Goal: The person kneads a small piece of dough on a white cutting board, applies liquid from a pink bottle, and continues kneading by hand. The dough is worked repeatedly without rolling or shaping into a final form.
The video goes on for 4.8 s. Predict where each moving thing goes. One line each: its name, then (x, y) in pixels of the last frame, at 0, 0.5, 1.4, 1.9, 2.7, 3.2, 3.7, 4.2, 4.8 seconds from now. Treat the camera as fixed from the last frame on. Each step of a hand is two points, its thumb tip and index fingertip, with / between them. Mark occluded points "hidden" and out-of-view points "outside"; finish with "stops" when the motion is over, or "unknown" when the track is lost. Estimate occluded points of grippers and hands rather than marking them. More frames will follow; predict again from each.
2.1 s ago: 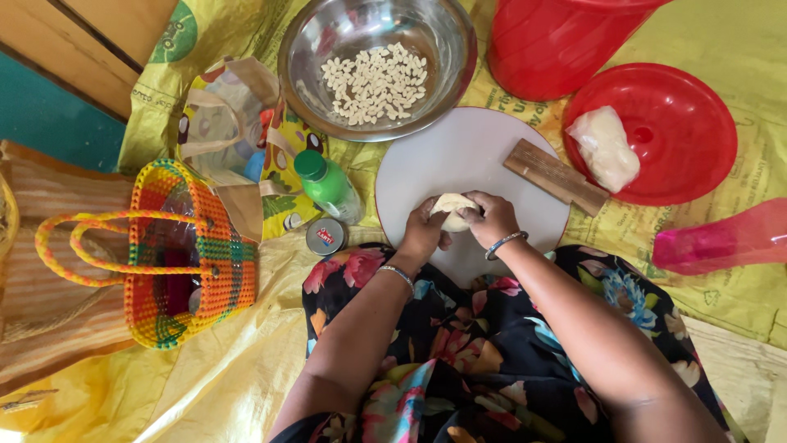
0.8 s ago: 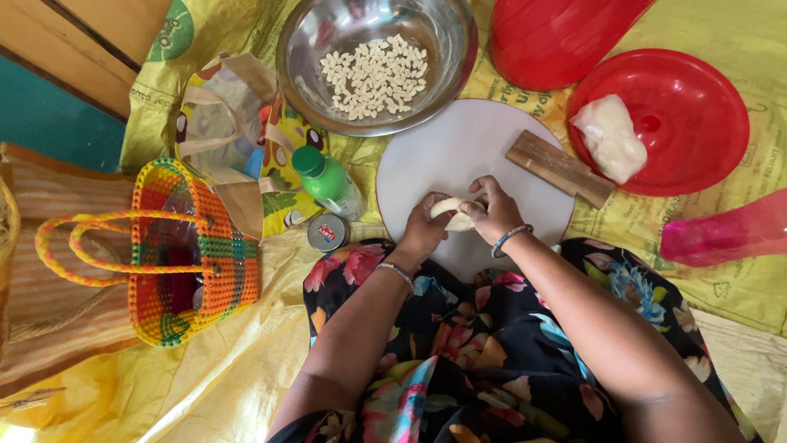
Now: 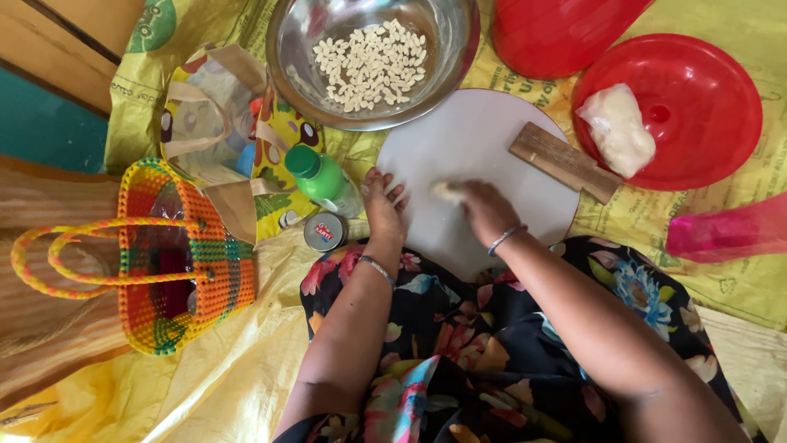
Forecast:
small piece of dough: (450, 192) (442, 205) (445, 206) (453, 199) (423, 207) (442, 215) (432, 205) (441, 208) (442, 226)
left hand: (377, 175)/(376, 170) (390, 176)/(393, 169) (430, 148)/(431, 144) (431, 149)/(434, 143) (419, 140)/(420, 134) (423, 148)/(426, 146) (412, 166)/(416, 168) (397, 181)/(401, 181) (396, 181)/(406, 189)
right hand: (469, 203)/(453, 189) (454, 220)/(435, 206) (455, 207)/(448, 201) (467, 201)/(459, 190) (436, 211)/(418, 205) (456, 234)/(434, 218) (453, 228)/(419, 213) (455, 234)/(428, 209) (455, 234)/(450, 208)

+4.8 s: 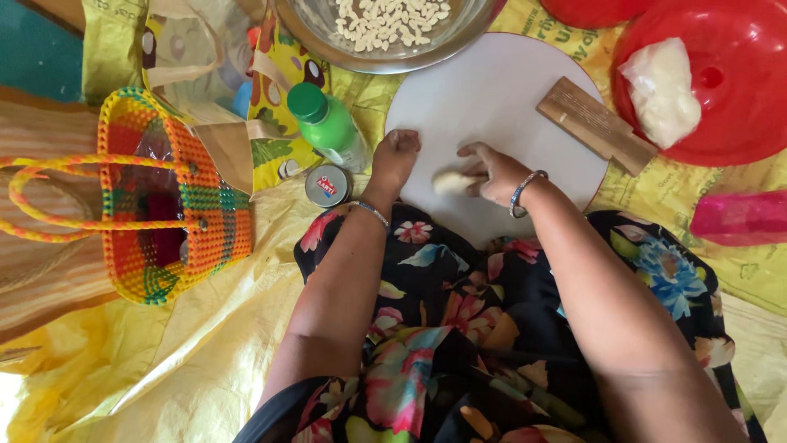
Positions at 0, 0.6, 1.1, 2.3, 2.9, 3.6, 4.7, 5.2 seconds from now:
small piece of dough: (455, 183) (464, 171) (465, 171) (471, 162) (474, 164) (475, 154) (471, 165) (469, 150)
left hand: (407, 131)/(417, 140) (453, 200)/(456, 174) (456, 178)/(453, 165) (464, 208)/(471, 189) (468, 211)/(471, 193) (470, 205)/(480, 194) (470, 177)/(468, 160) (460, 167)/(459, 162)
right hand: (469, 193)/(465, 164) (480, 193)/(467, 169) (473, 178)/(471, 167) (499, 169)/(488, 151) (481, 177)/(474, 145) (473, 123)/(481, 117) (478, 170)/(473, 156) (471, 142)/(475, 137)

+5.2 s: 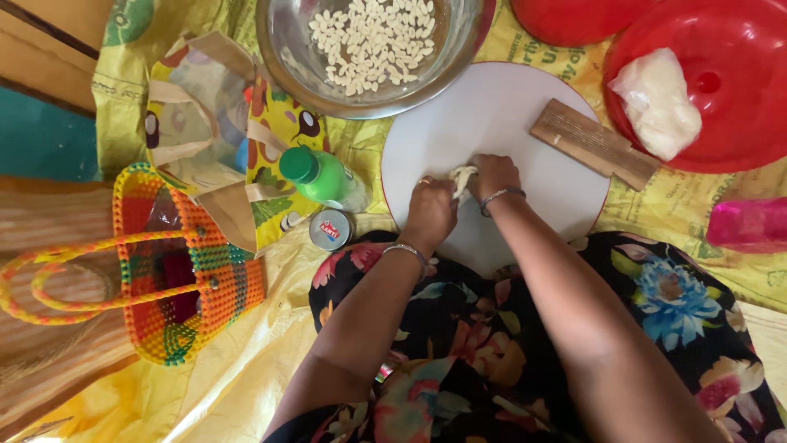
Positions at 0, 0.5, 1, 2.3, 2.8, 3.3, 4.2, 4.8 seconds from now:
small piece of dough: (462, 182) (457, 182) (452, 197) (460, 206) (457, 202) (460, 197) (453, 211) (448, 189)
left hand: (454, 201)/(453, 196) (451, 209)/(453, 197) (456, 217)/(449, 210) (441, 211)/(448, 209) (459, 214)/(450, 194) (450, 210)/(451, 203) (451, 224)/(443, 198) (457, 229)/(450, 212)
right hand: (465, 173)/(469, 167) (459, 184)/(462, 167) (459, 205)/(453, 193) (472, 201)/(470, 188) (461, 217)/(468, 199) (467, 188)/(463, 179) (454, 220)/(448, 202) (455, 177)/(447, 172)

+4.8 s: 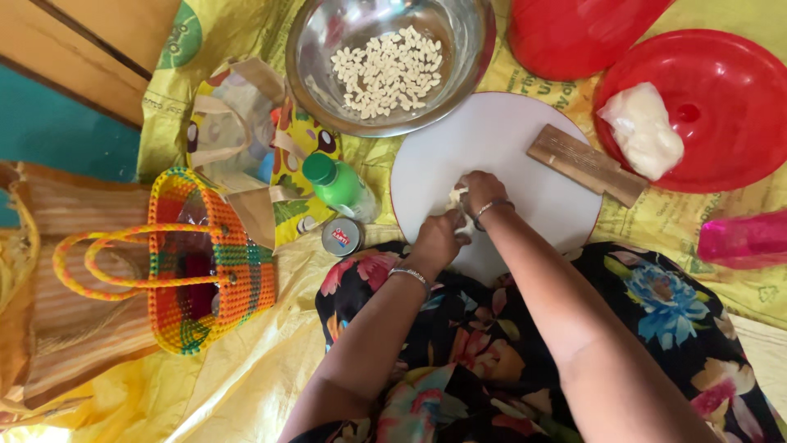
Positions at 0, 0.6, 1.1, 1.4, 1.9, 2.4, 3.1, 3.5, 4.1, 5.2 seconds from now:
small piece of dough: (459, 204) (452, 218) (450, 197) (450, 209) (470, 231) (470, 225) (466, 214) (462, 218) (462, 195) (470, 217)
left hand: (467, 241)/(460, 225) (456, 225)/(438, 214) (425, 203)/(418, 200) (425, 206)/(418, 202) (459, 236)/(455, 231) (465, 253)/(466, 249) (463, 248)/(460, 223) (440, 203)/(447, 210) (430, 203)/(432, 200) (454, 213)/(450, 207)
right hand: (465, 194)/(458, 189) (461, 222)/(450, 214) (461, 191)/(459, 191) (473, 235)/(451, 203) (491, 226)/(485, 218) (484, 230)/(477, 215) (471, 209)/(466, 203) (470, 227)/(468, 214) (471, 184)/(472, 185) (491, 205)/(487, 190)

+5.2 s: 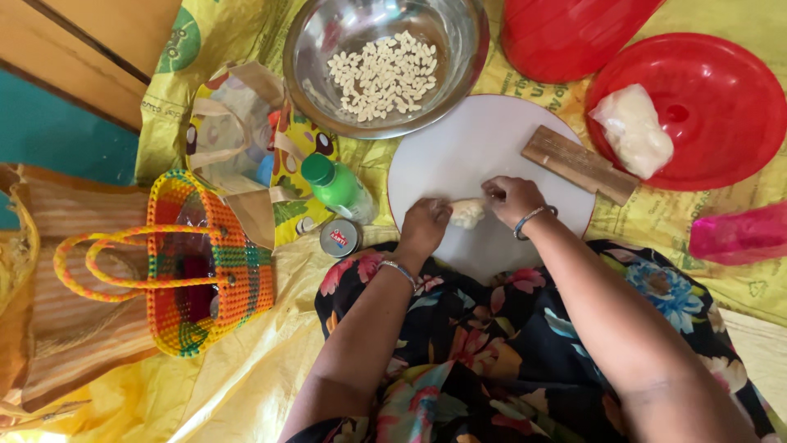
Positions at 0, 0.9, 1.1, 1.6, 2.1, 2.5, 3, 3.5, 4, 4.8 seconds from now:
left hand: (449, 209)/(445, 203) (457, 220)/(452, 213) (452, 221)/(454, 218) (459, 258)/(459, 227) (471, 273)/(461, 226) (469, 268)/(465, 231) (454, 257)/(451, 224) (422, 196)/(429, 203) (421, 199)/(422, 207) (419, 204)/(421, 209)
right hand: (486, 201)/(481, 187) (470, 204)/(463, 200) (468, 202)/(461, 197) (470, 215)/(458, 200) (464, 225)/(461, 218) (459, 209)/(460, 201) (463, 216)/(453, 192) (463, 257)/(445, 222) (462, 243)/(440, 220) (469, 202)/(464, 196)

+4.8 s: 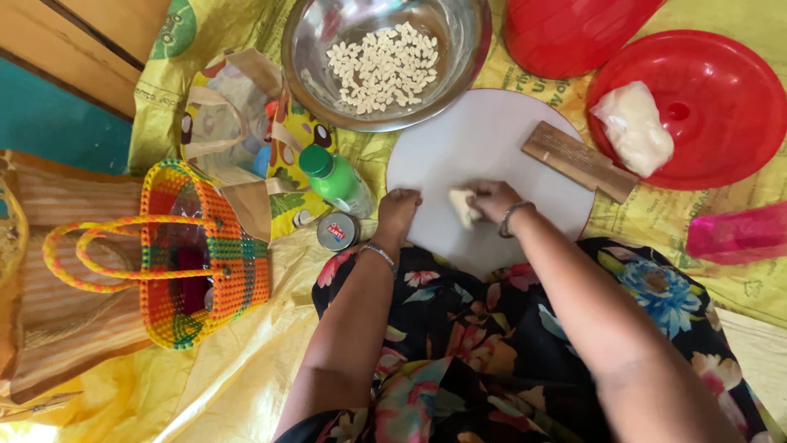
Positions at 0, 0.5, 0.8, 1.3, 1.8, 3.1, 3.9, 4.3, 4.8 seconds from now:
left hand: (416, 195)/(418, 200) (444, 209)/(434, 187) (466, 227)/(449, 187) (449, 197)/(448, 196) (453, 227)/(456, 207) (461, 202)/(456, 194) (445, 236)/(452, 209) (454, 234)/(451, 225) (468, 229)/(457, 216)
right hand: (466, 193)/(462, 187) (478, 215)/(464, 187) (472, 220)/(460, 204) (468, 193)/(468, 191) (512, 245)/(471, 216) (480, 196)/(476, 196) (498, 232)/(467, 202) (487, 232)/(476, 222) (477, 234)/(473, 222)

